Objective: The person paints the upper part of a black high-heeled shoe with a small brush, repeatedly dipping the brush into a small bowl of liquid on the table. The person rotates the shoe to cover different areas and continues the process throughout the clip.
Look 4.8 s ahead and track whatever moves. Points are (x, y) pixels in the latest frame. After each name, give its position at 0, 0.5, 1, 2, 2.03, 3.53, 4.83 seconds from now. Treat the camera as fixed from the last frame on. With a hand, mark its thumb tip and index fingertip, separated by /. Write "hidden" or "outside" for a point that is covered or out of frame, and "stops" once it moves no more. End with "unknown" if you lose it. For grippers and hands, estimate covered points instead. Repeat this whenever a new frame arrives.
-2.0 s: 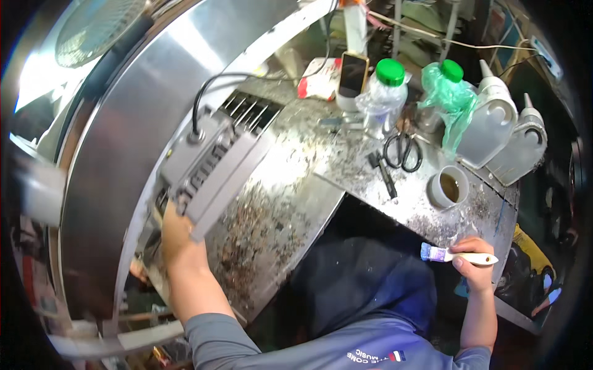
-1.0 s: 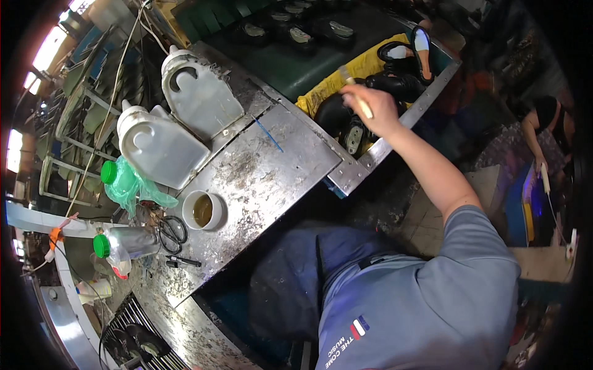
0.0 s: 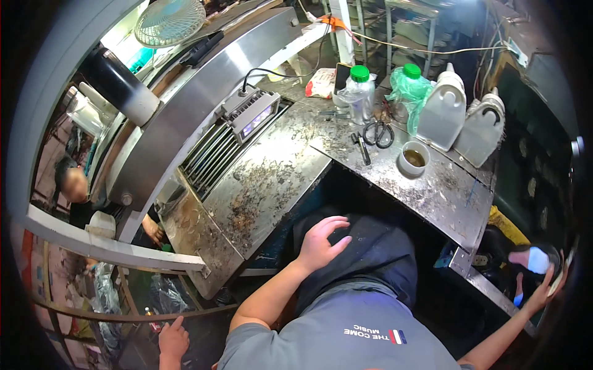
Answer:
small brush with cream handle: hidden (423, 161) (436, 162) (431, 157) (434, 157) (374, 196) (381, 216)
black leather shoe: (536, 260) (385, 234) (323, 232) (323, 223) (322, 225) stops
left hand: (349, 240)/(347, 226) (357, 275)/(395, 228) (314, 257)/(329, 238) (312, 260)/(311, 232) (310, 261)/(310, 232) (297, 243)/(304, 237) (296, 240)/(303, 233)
right hand: (555, 266)/(563, 252) (431, 194)/(424, 144) (424, 161)/(426, 157) (429, 155)/(429, 148) (429, 156)/(429, 149) (358, 200)/(357, 188) (366, 224)/(363, 222)

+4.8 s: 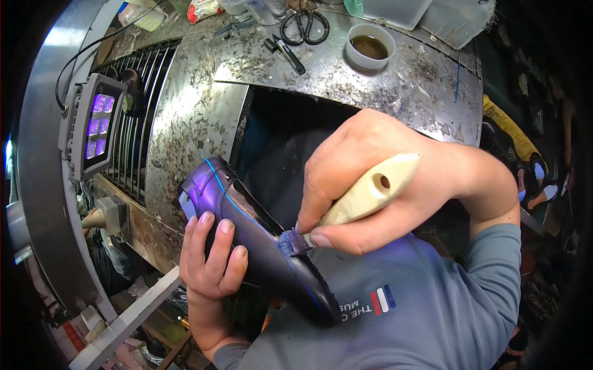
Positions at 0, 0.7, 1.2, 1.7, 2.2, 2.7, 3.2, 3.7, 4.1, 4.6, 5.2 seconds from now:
small brush with cream handle: (347, 208) (388, 247) (393, 250) (353, 216) (319, 199) (311, 206) (313, 219) (389, 41) (406, 28) (403, 34) (363, 80)
black leather shoe: (259, 240) (254, 231) (246, 222) (244, 215) (253, 214) (257, 225) (258, 222) (267, 226) (264, 224) (257, 226) (255, 229)
left hand: (240, 249)/(240, 247) (230, 225)/(215, 211) (254, 230)/(215, 202) (286, 253)/(247, 213) (276, 257)/(252, 213) (251, 241)/(260, 205) (247, 232)/(258, 202) (242, 240)/(249, 209) (239, 230)/(252, 207) (228, 230)/(244, 207) (230, 237)/(243, 211)
right hand: (324, 238)/(317, 231) (346, 263)/(341, 254) (319, 259)/(306, 251) (289, 210)/(272, 203) (285, 210)/(265, 198) (291, 219)/(280, 207) (298, 239)/(294, 227) (380, 43)/(380, 34) (393, 28)/(389, 18) (391, 35)/(385, 23) (352, 93)/(347, 79)

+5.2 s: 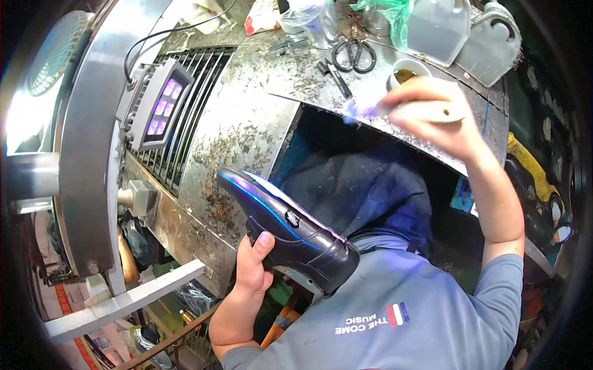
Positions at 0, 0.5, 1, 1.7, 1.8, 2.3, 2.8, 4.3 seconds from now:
small brush with cream handle: (406, 111) (337, 199) (354, 228) (376, 234) (381, 237) (397, 247) (416, 245) (455, 73)
left hand: (268, 234)/(281, 214) (275, 233)/(287, 211) (270, 231)/(279, 214) (247, 226)/(274, 208) (248, 225)/(275, 206) (254, 221)/(285, 203) (280, 216)/(306, 194) (302, 222)/(331, 206)
right hand: (396, 121)/(393, 109) (316, 214)/(308, 197) (340, 238)/(336, 227) (355, 240)/(358, 229) (359, 242)/(364, 228) (370, 237)/(384, 225) (363, 230)/(372, 222) (441, 71)/(438, 61)

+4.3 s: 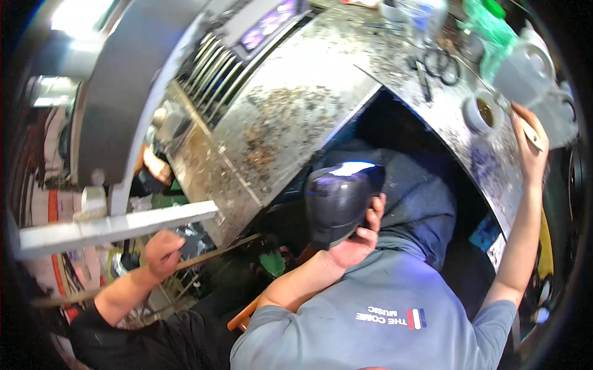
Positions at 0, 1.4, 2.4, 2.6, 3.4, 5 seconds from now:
small brush with cream handle: (523, 125) (465, 197) (436, 232) (435, 232) (429, 222) (460, 163)
black leather shoe: (341, 202) (337, 209) (325, 206) (327, 205) (332, 212) (338, 212)
left hand: (349, 199)/(381, 194) (340, 198)/(378, 199) (372, 203)/(394, 214) (368, 208)/(388, 219) (370, 221)/(377, 234) (331, 190)/(368, 195)
right hand: (513, 117)/(513, 108) (442, 200)/(445, 186) (414, 231)/(420, 210) (406, 226)/(403, 211) (402, 226)/(395, 215) (448, 174)/(447, 158)

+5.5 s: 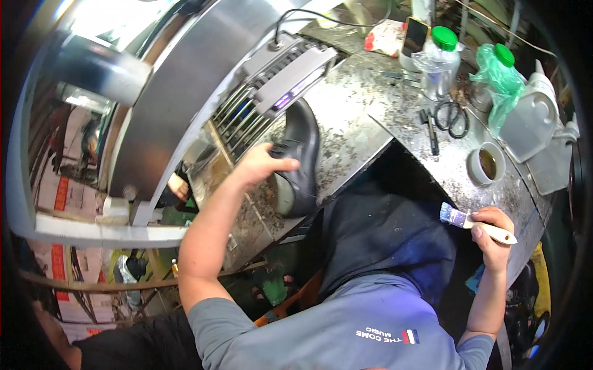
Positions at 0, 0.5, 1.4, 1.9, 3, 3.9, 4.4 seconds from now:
small brush with cream handle: (478, 226) (481, 229) (492, 249) (534, 296) (537, 257) (561, 271) hidden
black leather shoe: (296, 159) (275, 81) (303, 64) stops
left hand: (296, 165)/(288, 154) (276, 78)/(261, 73) (324, 144)/(319, 132) (377, 242)/(379, 231) (397, 262)/(398, 250) (402, 261)/(403, 249) (396, 259)/(397, 246)
right hand: (474, 231)/(475, 218) (473, 234)/(477, 221) (480, 253)/(489, 238) (528, 289)/(536, 282) (530, 260)/(540, 252) unknown

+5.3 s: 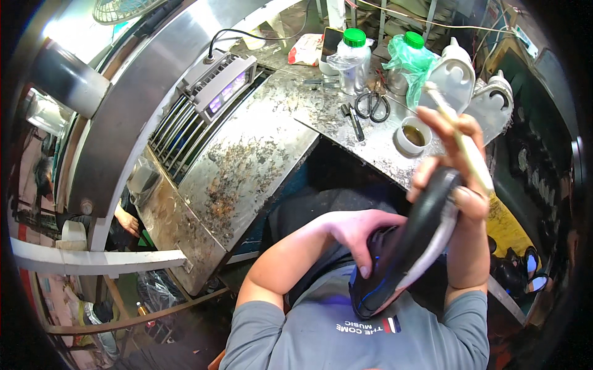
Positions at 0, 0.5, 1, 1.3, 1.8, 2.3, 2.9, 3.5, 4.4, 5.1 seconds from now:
small brush with cream handle: (461, 137) (450, 132) (422, 135) (436, 125) (437, 136) (428, 152) (371, 188) (366, 195) (401, 217) (424, 225)
black leather shoe: (408, 245) (311, 251) (303, 249) (294, 243) (315, 255) (322, 240) (314, 246) (313, 248) (311, 239) (305, 239)
left hand: (364, 282)/(410, 231) (307, 248)/(320, 241) (287, 265)/(300, 237) (292, 265)/(286, 233) (322, 243)/(307, 221) (302, 238)/(312, 230) (296, 246)/(305, 239) (294, 249)/(305, 241) (288, 228)/(300, 220) (287, 235)/(289, 200)
right hand: (463, 194)/(460, 111) (439, 130)/(438, 127) (418, 137)/(419, 131) (426, 129)/(427, 122) (429, 133)/(431, 125) (421, 156)/(419, 143) (357, 196)/(355, 186) (349, 205)/(347, 197) (383, 229)/(380, 226) (397, 231)/(397, 224)

